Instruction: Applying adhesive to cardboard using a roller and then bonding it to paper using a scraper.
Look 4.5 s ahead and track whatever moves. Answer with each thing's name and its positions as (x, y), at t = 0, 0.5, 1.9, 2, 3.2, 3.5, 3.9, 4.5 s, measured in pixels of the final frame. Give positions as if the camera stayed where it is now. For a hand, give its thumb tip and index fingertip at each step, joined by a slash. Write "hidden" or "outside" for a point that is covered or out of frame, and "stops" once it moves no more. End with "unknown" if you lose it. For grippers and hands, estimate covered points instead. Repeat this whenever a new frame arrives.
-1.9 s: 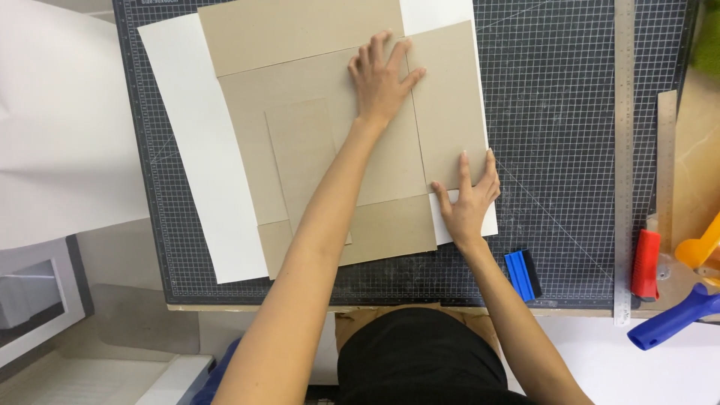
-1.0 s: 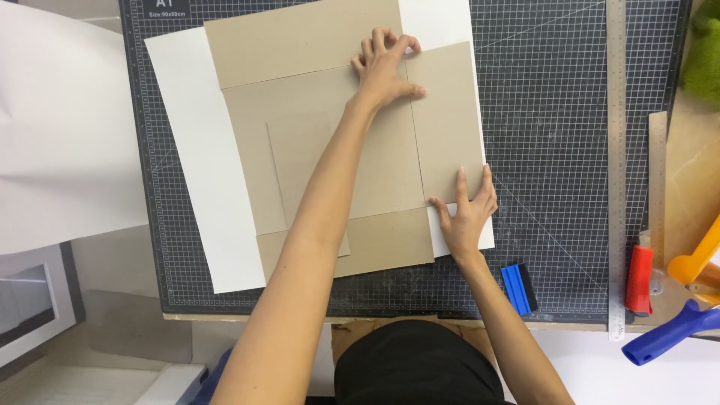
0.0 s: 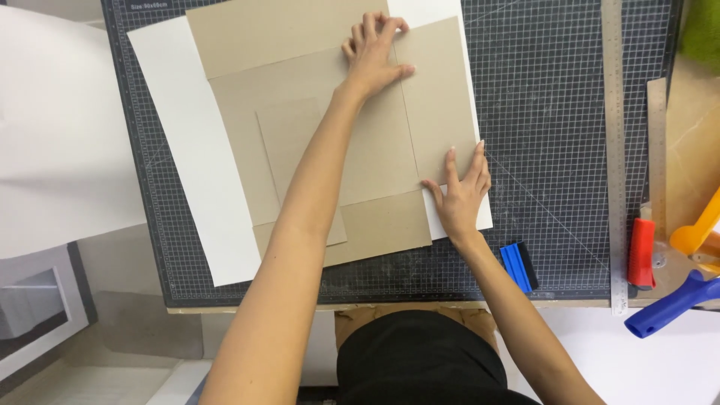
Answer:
short cardboard side panel: (295, 169) (295, 169) (269, 197) (258, 204) (187, 157) (196, 158) stops
left hand: (410, 74)/(403, 35) (415, 117)/(413, 42) (253, 199)/(272, 183) (240, 207)/(270, 186) (223, 169)/(169, 147) (231, 171)/(176, 150) (248, 180)/(178, 155) (238, 215)/(202, 185)
right hand: (423, 178)/(447, 150) (423, 97)/(430, 65) (341, 167)/(334, 168) (331, 171)/(324, 172) (209, 115)/(202, 93) (211, 117)/(203, 93) (204, 113)/(196, 89) (202, 112)/(195, 89)

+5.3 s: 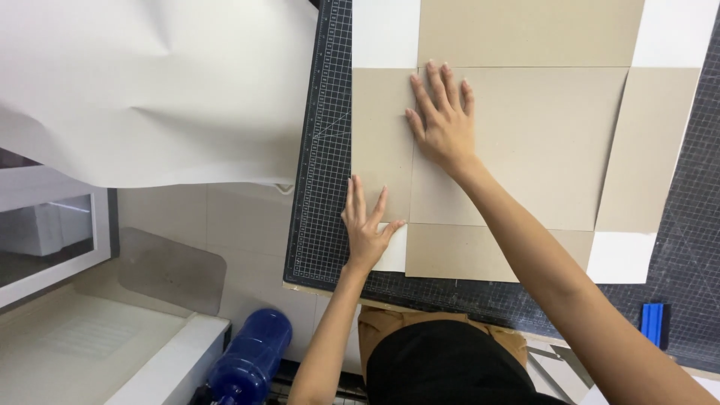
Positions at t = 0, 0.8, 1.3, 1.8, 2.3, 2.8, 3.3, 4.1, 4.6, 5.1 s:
white paper sheet with cardboard panels: (512, 149) (512, 149) (512, 149) (512, 149) (512, 149) (512, 149) (510, 158) (556, 212) outside (615, 204)
short cardboard side panel: (646, 152) (646, 152) (646, 152) (646, 152) (646, 152) (646, 152) (646, 152) (663, 177) hidden hidden
short cardboard side panel: (381, 146) (382, 147) (381, 148) (381, 148) (381, 148) (381, 148) (381, 148) (396, 164) hidden hidden
left hand: (405, 221)/(387, 188) (405, 220)/(388, 190) (414, 107)/(394, 77) (419, 68)/(381, 48) (419, 62)/(379, 47) (407, 202)/(366, 182) (500, 305)/(512, 269) (509, 288)/(537, 280) (702, 385)/outside outside
right hand: (408, 110)/(414, 75) (404, 112)/(415, 77) (454, 111)/(466, 80) (637, 59)/(687, 43) (622, 166)/(677, 163) (646, 178)/(696, 195) (611, 245)/(625, 251) (679, 304)/(707, 277) outside/(709, 346) (630, 328)/(668, 322)

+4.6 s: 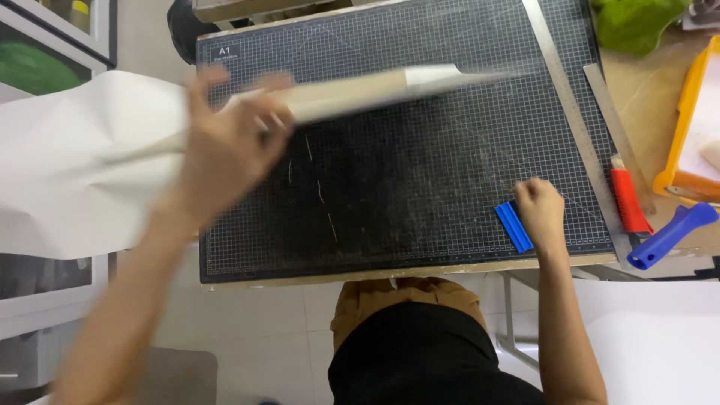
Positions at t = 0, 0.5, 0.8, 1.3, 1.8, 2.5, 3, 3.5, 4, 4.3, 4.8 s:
white paper sheet with cardboard panels: (326, 99) (374, 115) (361, 154) (353, 135) (353, 135) (353, 135) (353, 135) (356, 133) (355, 135) (354, 138) (350, 138)
blue scraper: (514, 226) (516, 235) (518, 215) (467, 160) (421, 110) (421, 107) (426, 141) (439, 151) (458, 166) (429, 94) (397, 90)
left hand: (285, 114)/(281, 105) outside (402, 122)/(392, 96) (366, 124)/(362, 115) (390, 157)/(387, 144) (360, 154)/(382, 141) stops
right hand: (518, 184)/(516, 200) (504, 237)/(530, 219) (531, 239)/(528, 199) (458, 168)/(464, 141) (425, 116)/(418, 100) (423, 115)/(416, 93) (433, 140)/(422, 128) (446, 150)/(435, 138) (462, 168)/(450, 159) (431, 97)/(422, 85) (399, 97)/(393, 79)

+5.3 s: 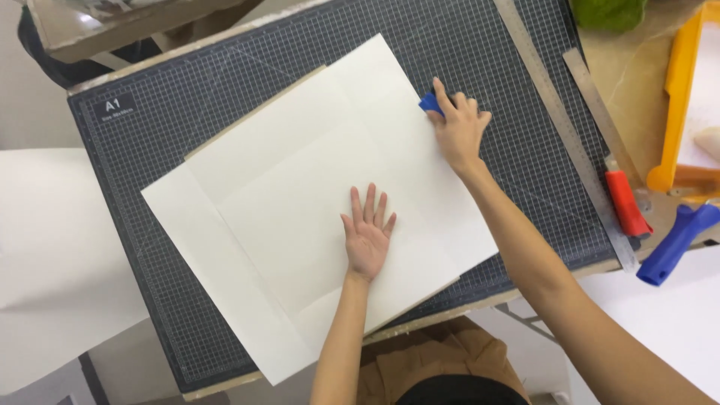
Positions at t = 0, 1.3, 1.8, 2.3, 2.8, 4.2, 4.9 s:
blue scraper: (432, 105) (390, 78) (367, 89) (493, 218) (469, 216) (420, 201) (358, 144)
left hand: (337, 213)/(354, 186) (344, 210)/(353, 186) (342, 209)/(355, 184) (342, 207)/(354, 182) (340, 209)/(355, 182) (340, 208)/(354, 183) (373, 319)/(373, 307)
right hand: (431, 112)/(436, 82) (394, 83)/(379, 69) (368, 93)/(357, 82) (495, 235)/(479, 227) (474, 231)/(455, 225) (425, 199)/(414, 196) (359, 151)/(354, 133)

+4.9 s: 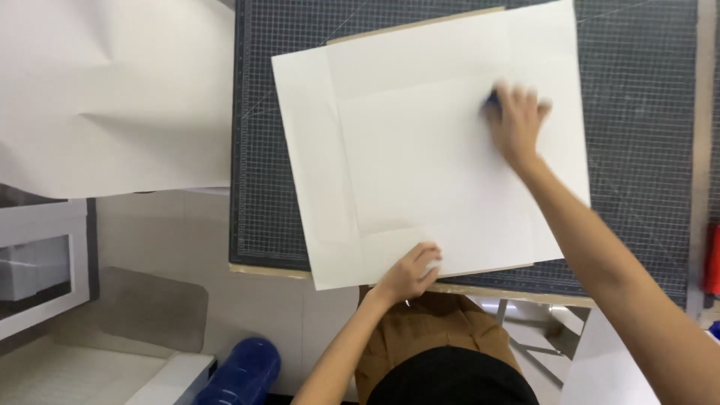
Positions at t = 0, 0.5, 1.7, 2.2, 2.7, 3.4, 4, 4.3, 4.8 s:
blue scraper: (494, 102) (344, 120) (295, 88) (284, 90) (344, 127) (414, 214) (363, 211) (352, 158) (369, 102)
left hand: (439, 269)/(443, 259) (405, 288)/(427, 281) (403, 310)/(427, 283) (406, 316)/(428, 283) (401, 310)/(424, 282) (307, 207)/(285, 196) (317, 207)/(311, 198) (317, 210)/(308, 195) (318, 204)/(313, 187)
right hand: (490, 110)/(497, 89) (346, 128)/(337, 108) (290, 99)/(283, 71) (280, 102)/(273, 74) (350, 132)/(338, 116) (408, 214)/(425, 195) (360, 216)/(375, 196) (348, 164)/(363, 140) (365, 91)/(386, 71)

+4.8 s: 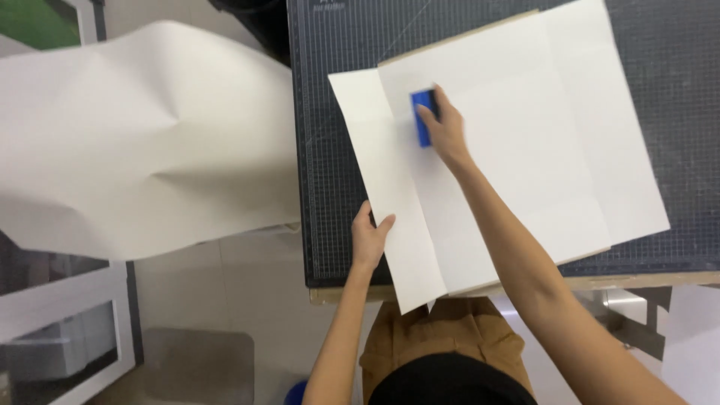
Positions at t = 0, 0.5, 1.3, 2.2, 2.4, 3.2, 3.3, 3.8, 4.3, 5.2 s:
white paper sheet with cardboard panels: (501, 155) (525, 129) (527, 134) stops
blue scraper: (424, 116) (461, 196) (441, 74) (390, 220) (380, 96) (377, 88) (375, 76) (367, 68) (370, 81) (357, 86)
left hand: (396, 217)/(386, 201) (424, 188)/(409, 153) (446, 252)/(453, 222) (460, 249)/(438, 217) (460, 252)/(437, 221) (378, 101)/(366, 73) (378, 89)/(363, 62) (373, 75)/(350, 58) (372, 91)/(354, 65) (360, 93)/(374, 75)
right hand: (421, 106)/(437, 86) (461, 206)/(456, 185) (439, 79)/(440, 66) (395, 221)/(379, 209) (390, 96)/(375, 78) (445, 160)/(442, 139) stops

